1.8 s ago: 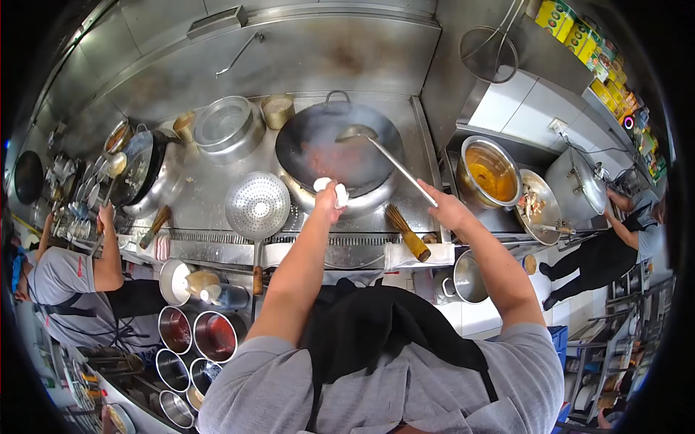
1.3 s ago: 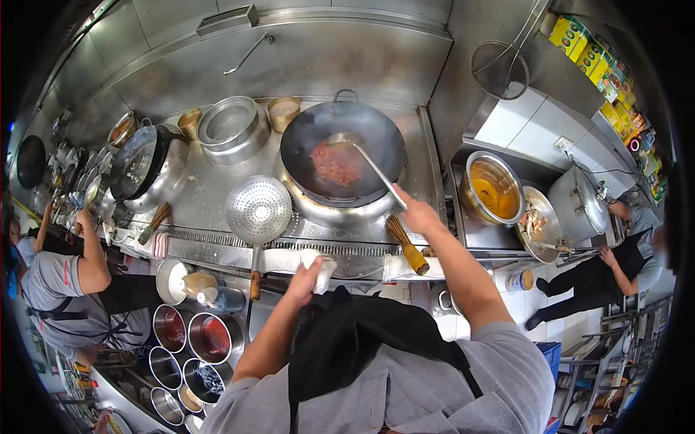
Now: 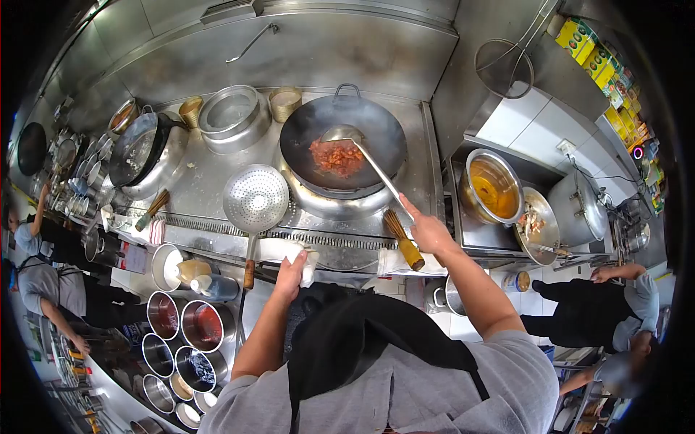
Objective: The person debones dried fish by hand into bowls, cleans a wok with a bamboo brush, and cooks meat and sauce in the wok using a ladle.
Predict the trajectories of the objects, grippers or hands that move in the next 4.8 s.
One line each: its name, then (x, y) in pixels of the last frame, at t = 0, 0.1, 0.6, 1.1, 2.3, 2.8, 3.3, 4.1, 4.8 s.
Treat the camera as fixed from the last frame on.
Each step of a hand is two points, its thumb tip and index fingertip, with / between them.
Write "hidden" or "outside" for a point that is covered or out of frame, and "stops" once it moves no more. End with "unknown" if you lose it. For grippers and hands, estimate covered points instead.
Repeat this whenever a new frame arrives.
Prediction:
long-handled steel ladle: (375, 167) (368, 177) (369, 177) (370, 177) (377, 186) (387, 191) (377, 169) (392, 186) (380, 150)
white folded cloth: (304, 265) (310, 264) (319, 255) (323, 218) (338, 196) (334, 200) (325, 227) (331, 192) (292, 275)
left hand: (304, 251)/(309, 250) (308, 250)/(312, 250) (320, 244)/(325, 243) (316, 201)/(329, 210) (342, 185)/(345, 190) (335, 189)/(339, 192) (328, 219)/(330, 217) (333, 183)/(336, 186) (299, 267)/(296, 260)
right hand: (417, 229)/(402, 196) (412, 231)/(397, 199) (409, 225)/(394, 196) (408, 228)/(395, 197) (411, 242)/(405, 208) (433, 253)/(421, 220) (417, 228)/(402, 196) (420, 234)/(414, 200) (418, 202)/(404, 169)

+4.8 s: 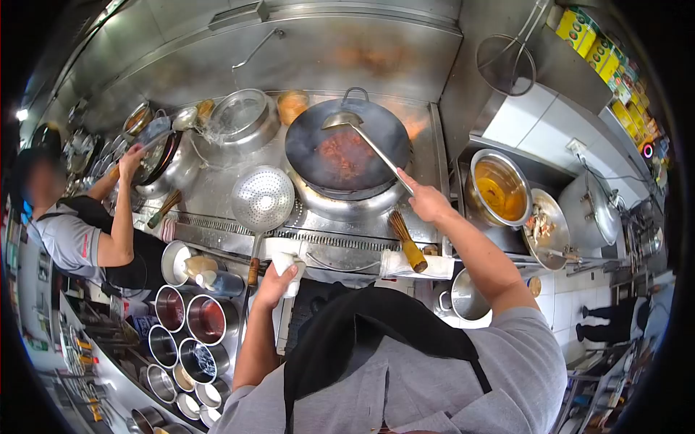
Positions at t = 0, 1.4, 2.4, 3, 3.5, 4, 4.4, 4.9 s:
large black wok: (347, 146) (337, 167) (345, 153) (348, 149) stops
long-handled steel ladle: (377, 151) (390, 204) (376, 174) (386, 180) (308, 99) (296, 108) (278, 91) (228, 120)
white folded cloth: (290, 272) (328, 221) (328, 206) (305, 227) (282, 212) (280, 315) (267, 334) (254, 352)
left hand: (296, 265)/(295, 258) (331, 204)/(334, 207) (332, 200)/(335, 201) (302, 210)/(314, 219) (286, 207)/(289, 207) (286, 308)/(279, 307) (280, 349)/(275, 351) (261, 344)/(260, 348)
right hand: (416, 202)/(401, 169) (446, 261)/(430, 226) (414, 224)/(401, 194) (403, 242)/(406, 210) (323, 149)/(327, 125) (313, 128)/(307, 119) (296, 130)/(295, 108) (229, 126)/(228, 124)

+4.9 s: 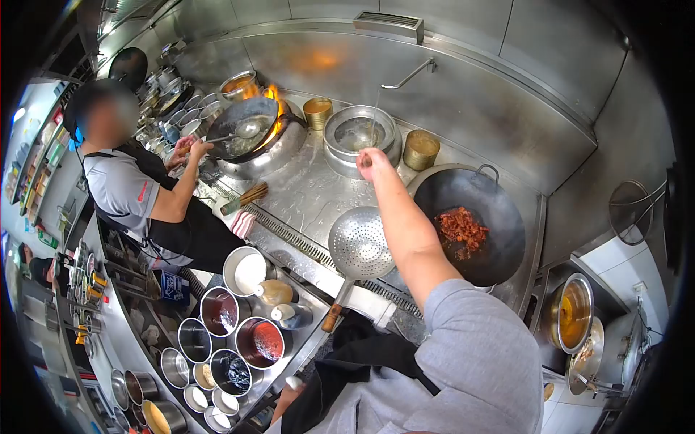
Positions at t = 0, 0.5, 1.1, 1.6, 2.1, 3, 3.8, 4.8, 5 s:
long-handled steel ladle: (362, 146) (478, 157) (549, 248) (458, 260) (273, 280) (268, 286) (286, 286) (489, 263) (492, 269)
white folded cloth: (293, 383) (305, 382) (350, 360) (254, 359) (250, 304) (261, 292) (250, 334) (404, 306) (396, 306)
left hand: (305, 380)/(300, 380) (318, 377)/(312, 377) (360, 358)/(353, 355) (255, 352)/(254, 346) (242, 295)/(248, 297) (254, 286)/(257, 288) (244, 327)/(247, 324) (407, 297)/(410, 300) (403, 299)/(406, 300)
right hand: (360, 154)/(360, 151) (457, 175)/(466, 169) (534, 292)/(544, 276) (467, 341)/(466, 317) (329, 306)/(308, 283) (325, 298)/(291, 282) (330, 319)/(315, 289) (500, 322)/(504, 290) (502, 336)/(504, 300)

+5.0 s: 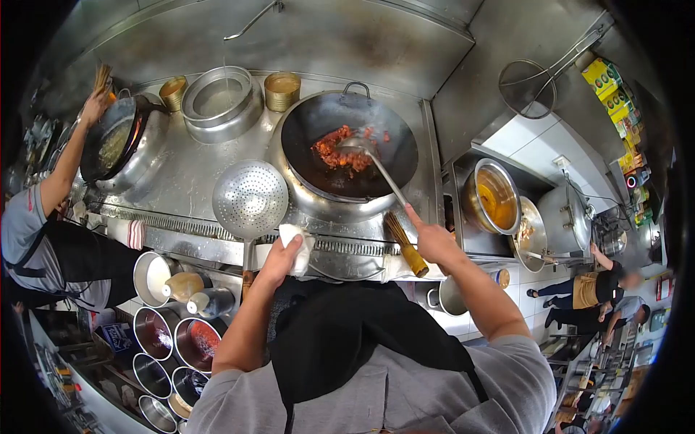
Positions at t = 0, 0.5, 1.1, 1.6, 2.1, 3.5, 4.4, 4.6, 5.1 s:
large black wok: (349, 145) (349, 144) (348, 165) (342, 175) (343, 182) (348, 141) (343, 173) (350, 156) (348, 158)
long-handled steel ladle: (383, 173) (393, 192) (417, 212) (415, 217) (432, 210) (493, 205) (400, 184) (415, 207) (410, 209)
white folded cloth: (298, 246) (344, 202) (337, 218) (331, 240) (340, 251) (339, 202) (336, 264) (350, 211) (349, 212)
left hand: (301, 235)/(306, 237) (341, 185)/(350, 194) (339, 208)/(343, 210) (337, 230)/(340, 228) (345, 239)/(347, 237) (345, 189)/(345, 191) (342, 247)/(343, 243) (349, 202)/(352, 203) (352, 197)/(354, 200)
right hand: (425, 236)/(410, 199) (435, 254)/(423, 216) (470, 263)/(453, 228) (461, 266)/(451, 236) (478, 265)/(467, 231) (479, 272)/(493, 243) (442, 251)/(431, 217) (456, 266)/(448, 233) (458, 264)/(447, 230)

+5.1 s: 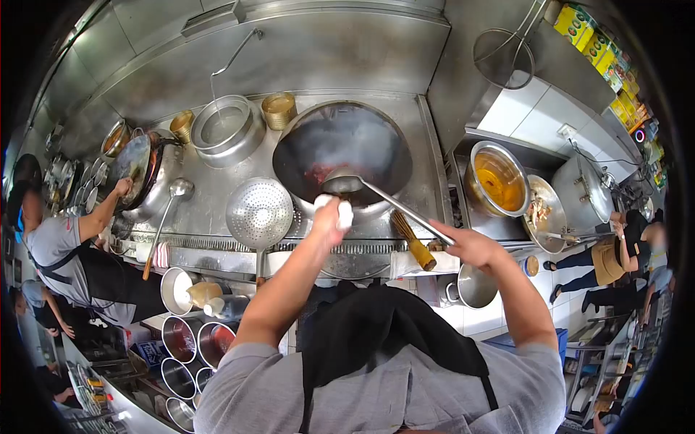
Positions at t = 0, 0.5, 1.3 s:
large black wok: (342, 163) (335, 150) (334, 157)
long-handled steel ladle: (391, 201) (407, 122) (357, 189)
white folded cloth: (339, 212) (326, 207) (321, 203)
left hand: (339, 197)/(342, 200) (330, 196)/(330, 196) (325, 194)/(326, 196)
right hand: (449, 250)/(432, 217) (440, 214)/(442, 170) (385, 215)/(379, 206)

